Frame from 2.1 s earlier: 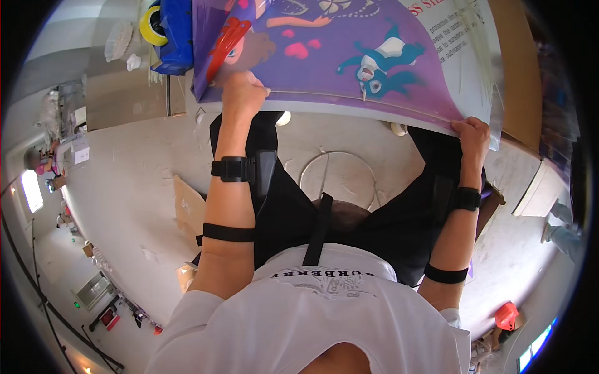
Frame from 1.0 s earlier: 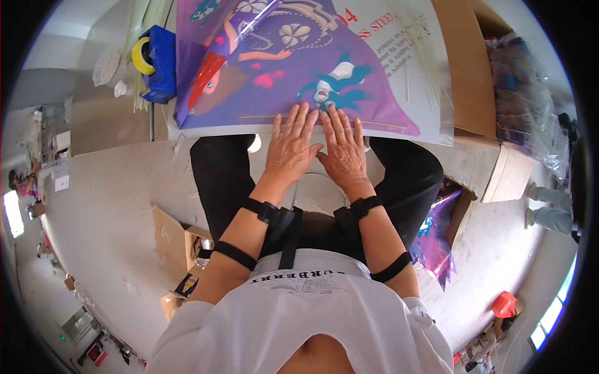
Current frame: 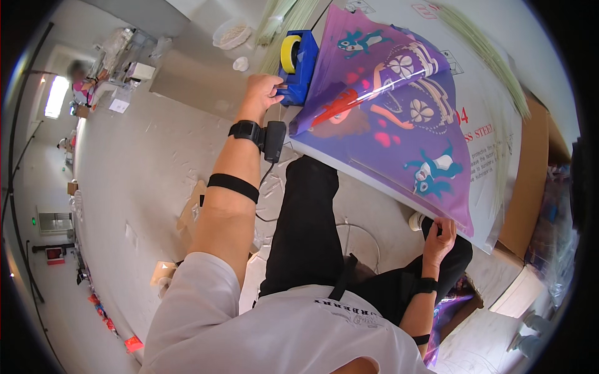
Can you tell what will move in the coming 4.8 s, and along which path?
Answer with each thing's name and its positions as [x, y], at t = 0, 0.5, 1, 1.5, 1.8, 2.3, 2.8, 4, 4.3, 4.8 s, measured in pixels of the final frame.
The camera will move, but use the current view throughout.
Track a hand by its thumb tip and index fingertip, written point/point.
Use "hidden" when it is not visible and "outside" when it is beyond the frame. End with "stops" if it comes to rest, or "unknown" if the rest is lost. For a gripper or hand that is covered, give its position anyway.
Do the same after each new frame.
short clear tape piece: hidden [282, 88] [285, 99] [260, 72] [272, 69] [263, 70] hidden [417, 188] [435, 170] [437, 182]
short clear tape piece: hidden hidden hidden hidden hidden [279, 87] [285, 108] [412, 219] [420, 196] [418, 202]
left hand: [282, 79]/[280, 78] [279, 91]/[275, 92] [284, 95]/[282, 99] [265, 81]/[258, 75] [281, 78]/[272, 68] [276, 76]/[267, 68] [281, 103]/[276, 100] [413, 217]/[414, 191] [421, 191]/[432, 171] [418, 196]/[435, 184]
right hand: [436, 225]/[437, 223] [438, 224]/[440, 225] [438, 224]/[440, 225] [438, 224]/[440, 224] [438, 224]/[439, 225] [439, 225]/[440, 225] [438, 224]/[439, 224] [416, 224]/[412, 222] [409, 225]/[404, 219] [411, 223]/[410, 223]

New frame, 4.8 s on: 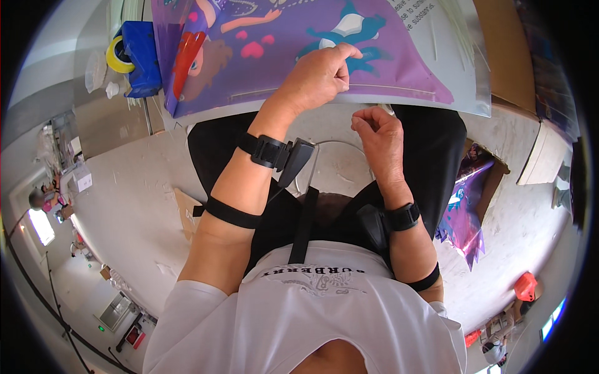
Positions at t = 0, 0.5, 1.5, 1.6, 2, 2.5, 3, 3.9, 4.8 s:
short clear tape piece: [359, 54] [361, 55] [353, 52] [349, 50] [347, 50] [330, 41] [347, 47] [349, 51] [314, 48]
left hand: [343, 84]/[358, 58] [342, 78]/[359, 57] [346, 77]/[353, 56] [346, 73]/[347, 55] [343, 72]/[346, 56] [343, 69]/[329, 45] [341, 76]/[347, 50] [341, 75]/[349, 53] [316, 68]/[313, 50]
right hand: [355, 120]/[356, 120] [354, 122]/[356, 121] [367, 95]/[369, 95] [367, 97]/[369, 92] [350, 98]/[349, 97] [355, 93]/[354, 94] [358, 113]/[352, 114] [357, 89]/[367, 90] [347, 82]/[369, 84]

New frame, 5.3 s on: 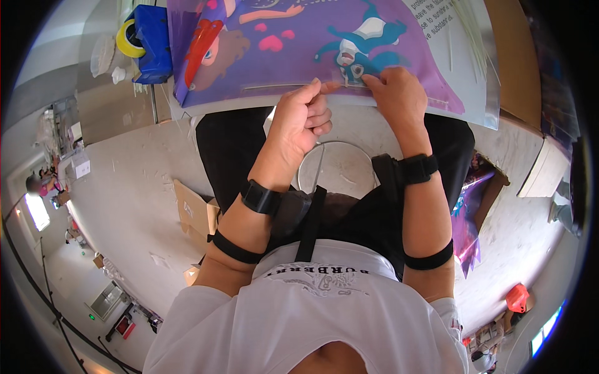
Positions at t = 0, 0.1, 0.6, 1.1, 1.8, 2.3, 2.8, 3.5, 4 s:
left hand: [318, 80]/[338, 88] [319, 80]/[338, 88] [322, 82]/[341, 90] [339, 84]/[337, 87] [337, 81]/[335, 78] [337, 80]/[335, 77] [336, 80]/[335, 74] [318, 113]/[342, 76] unknown
right hand: [365, 80]/[383, 88] [372, 81]/[385, 89] [349, 94]/[349, 98] [342, 102]/[344, 107] [352, 111]/[349, 119] [356, 99]/[360, 103] [343, 92]/[358, 95] [353, 87]/[357, 87] [431, 100]/[439, 95]

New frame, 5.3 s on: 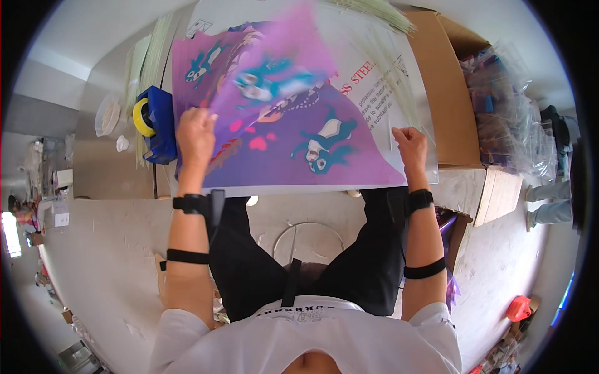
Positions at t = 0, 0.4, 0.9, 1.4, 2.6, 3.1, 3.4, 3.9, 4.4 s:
purple cartoon kite sheet: [267, 79] [202, 98] stops
thin pale kite rod: hidden hidden [386, 75] [331, 136] [307, 167] [308, 176] stops
left hand: [213, 117]/[209, 118] [179, 114]/[171, 105] [246, 147]/[244, 135] [299, 180]/[295, 169] [252, 174]/[254, 171] [255, 179]/[257, 178] [259, 179]/[259, 177] [258, 177]/[260, 174] [231, 178]/[230, 173]
right hand: [395, 131]/[399, 132] [405, 112]/[408, 111] [391, 95]/[394, 94] [327, 136]/[330, 144] [333, 166]/[333, 163] [318, 176]/[318, 175] stops

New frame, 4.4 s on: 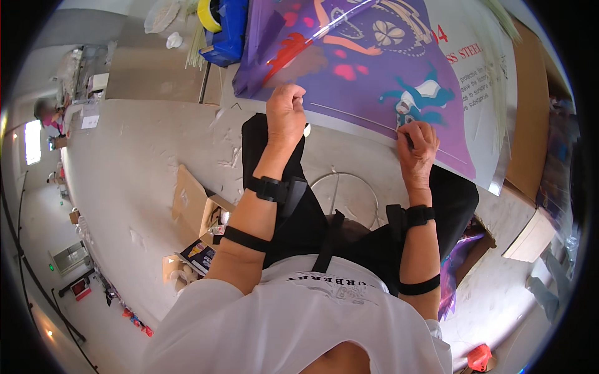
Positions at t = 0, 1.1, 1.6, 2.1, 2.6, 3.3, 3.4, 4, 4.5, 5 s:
thin pale kite rod: hidden [227, 100] [241, 156] [240, 139] [239, 137] [225, 144] [219, 132] [240, 91] [220, 86] [226, 84]
long clear tape strip: hidden hidden hidden hidden hidden [221, 158] [216, 158] [213, 151] [212, 150] [219, 145]
left hand: [304, 101]/[305, 94] [230, 113]/[241, 121] [246, 201]/[257, 211] [201, 49]/[205, 51] [205, 50]/[202, 61] [228, 231]/[226, 232] [214, 236]/[212, 237] [201, 244]/[200, 242] [214, 242]/[211, 242] [217, 234]/[218, 233]
right hand: [402, 135]/[403, 133] [297, 128]/[297, 126] [237, 164]/[239, 171] [241, 151]/[241, 159] [238, 147]/[238, 156] [226, 151]/[229, 157] [220, 140]/[224, 145] [238, 71]/[240, 71] [223, 54]/[224, 57] [223, 57]/[231, 63]

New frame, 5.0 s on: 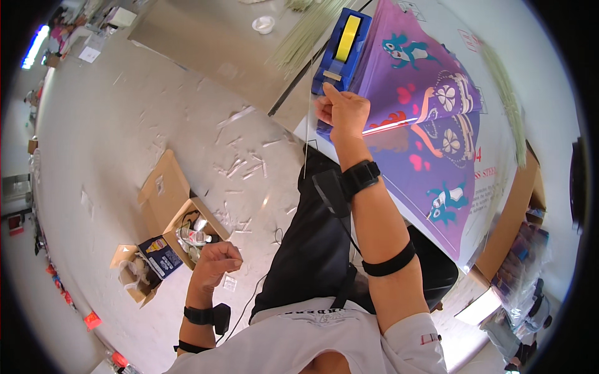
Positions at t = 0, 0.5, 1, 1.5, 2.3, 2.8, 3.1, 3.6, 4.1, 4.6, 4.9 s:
long clear tape strip: [283, 176] [279, 174] [333, 204] [407, 249] [420, 217] [418, 216] [417, 216] [406, 209] [414, 214] stops
left hand: [238, 264]/[237, 263] [237, 263]/[235, 262] [237, 246]/[237, 245] [340, 220]/[337, 220] [370, 163]/[369, 162] [365, 161]/[363, 161] [363, 160]/[361, 160] unknown
right hand: [323, 85]/[324, 94] [320, 86]/[323, 88] [429, 155]/[434, 158] [452, 269]/[453, 270] [450, 250]/[449, 252] stops

